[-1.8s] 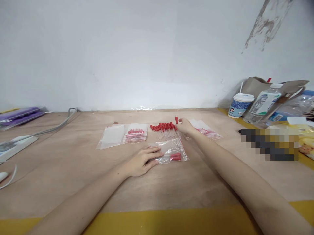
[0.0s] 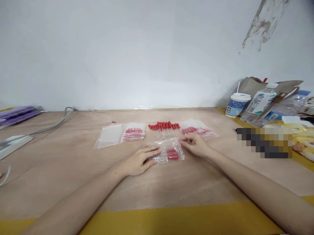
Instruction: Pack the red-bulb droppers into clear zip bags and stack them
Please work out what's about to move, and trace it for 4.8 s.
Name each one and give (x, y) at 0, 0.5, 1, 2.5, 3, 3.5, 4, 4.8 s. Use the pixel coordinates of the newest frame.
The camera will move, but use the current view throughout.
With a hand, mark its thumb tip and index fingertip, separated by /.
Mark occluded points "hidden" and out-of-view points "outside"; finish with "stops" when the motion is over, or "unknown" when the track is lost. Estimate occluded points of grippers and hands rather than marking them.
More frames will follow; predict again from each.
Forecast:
red-bulb dropper: hidden (174, 126) (186, 125) (176, 146) (166, 148) (166, 150) stops
red-bulb dropper: hidden hidden hidden hidden hidden hidden (176, 129) (185, 136)
left hand: (156, 161)/(163, 151) (156, 161)/(156, 156) (156, 160)/(162, 151) stops
right hand: (182, 142)/(180, 143) (171, 127)/(173, 123) (185, 124)/(190, 114) (182, 147)/(179, 144) (176, 142)/(177, 148) (181, 131)/(180, 131) (173, 130)/(175, 123) (184, 134)/(189, 128)

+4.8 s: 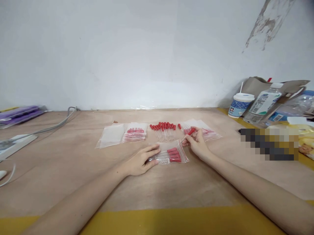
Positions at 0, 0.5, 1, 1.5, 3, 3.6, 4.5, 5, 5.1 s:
clear zip bag: (169, 153) (169, 152) (168, 152) (168, 153) (169, 151) (170, 153) (184, 136) (190, 128) (188, 129)
red-bulb dropper: (187, 136) (181, 140) (174, 146) (172, 144) (167, 147) (167, 148) hidden hidden hidden
left hand: (157, 162)/(163, 149) (158, 162)/(163, 148) (157, 161)/(163, 148) (158, 161)/(163, 149) (158, 161)/(164, 150) (158, 162)/(166, 152) (114, 135)/(110, 133) (113, 137)/(112, 139) (112, 135)/(111, 137)
right hand: (186, 135)/(191, 129) (187, 137)/(188, 137) (180, 145)/(175, 144) (178, 142)/(178, 143) (179, 143)/(180, 136) (176, 146)/(184, 149) unknown

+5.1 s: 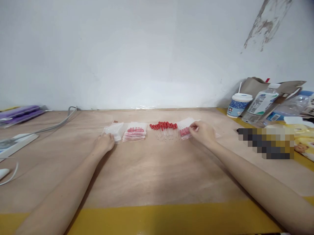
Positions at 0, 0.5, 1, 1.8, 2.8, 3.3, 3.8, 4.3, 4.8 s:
clear zip bag: (114, 131) (161, 156) (166, 159) (167, 155) (165, 156) (165, 155) (167, 153) stops
red-bulb dropper: (177, 129) (177, 130) (184, 125) (179, 150) (169, 161) (168, 160) stops
red-bulb dropper: hidden hidden hidden hidden hidden hidden hidden (173, 129) (195, 130)
left hand: (112, 134)/(111, 137) (151, 161)/(158, 151) (156, 163)/(166, 159) (160, 166)/(165, 148) (158, 167)/(163, 152) (159, 166)/(164, 156) (157, 164)/(164, 156) (157, 162)/(164, 151) (157, 162)/(164, 152)
right hand: (191, 127)/(191, 127) (178, 130)/(178, 129) (182, 124)/(184, 120) (186, 148)/(186, 144) (175, 159)/(174, 160) (177, 154)/(180, 159) (181, 138)/(182, 137) (173, 130)/(175, 123) (194, 129)/(198, 121)

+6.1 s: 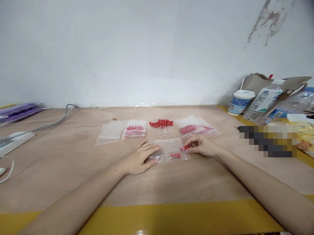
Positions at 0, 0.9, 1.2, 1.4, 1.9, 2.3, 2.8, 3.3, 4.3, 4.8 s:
red-bulb dropper: (181, 149) (170, 150) (169, 152) (170, 153) (171, 153) (171, 153) (170, 153) hidden hidden hidden
red-bulb dropper: hidden hidden hidden hidden (173, 126) (188, 125) (181, 141) (172, 149) (170, 150) (170, 151)
right hand: (186, 152)/(184, 148) (180, 145)/(182, 150) (177, 148)/(181, 149) (179, 142)/(182, 141) (172, 127)/(175, 119) (187, 123)/(192, 113) (185, 138)/(188, 135) (179, 147)/(180, 148) unknown

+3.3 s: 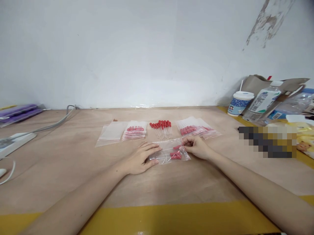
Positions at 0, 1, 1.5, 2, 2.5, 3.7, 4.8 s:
red-bulb dropper: hidden hidden (189, 129) (188, 139) (180, 143) (170, 150) (170, 150)
red-bulb dropper: hidden hidden (173, 129) (173, 129) (173, 129) (172, 129) (189, 137)

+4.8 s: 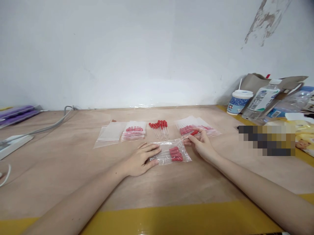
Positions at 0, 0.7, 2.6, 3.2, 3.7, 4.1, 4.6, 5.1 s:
clear zip bag: (171, 152) (171, 152) (179, 128) (181, 128) stops
clear zip bag: (111, 133) (111, 133) (113, 131) (113, 131) (129, 134) (163, 180) (158, 163) (162, 160)
red-bulb dropper: (189, 136) (177, 143) hidden hidden hidden hidden hidden hidden
red-bulb dropper: hidden hidden hidden (165, 127) (166, 128) (170, 119) (190, 127) (187, 135)
left hand: (158, 161)/(163, 150) (158, 161)/(164, 148) (117, 131)/(111, 126) (113, 135)/(113, 138) (130, 133)/(136, 128) (158, 161)/(157, 154) (148, 158)/(165, 159) (159, 166)/(167, 155)
right hand: (188, 134)/(194, 131) (181, 145)/(177, 144) (188, 127)/(197, 126) (162, 127)/(165, 128) (163, 126)/(166, 128) (169, 116)/(168, 119) (181, 131)/(193, 117) (187, 129)/(190, 126)

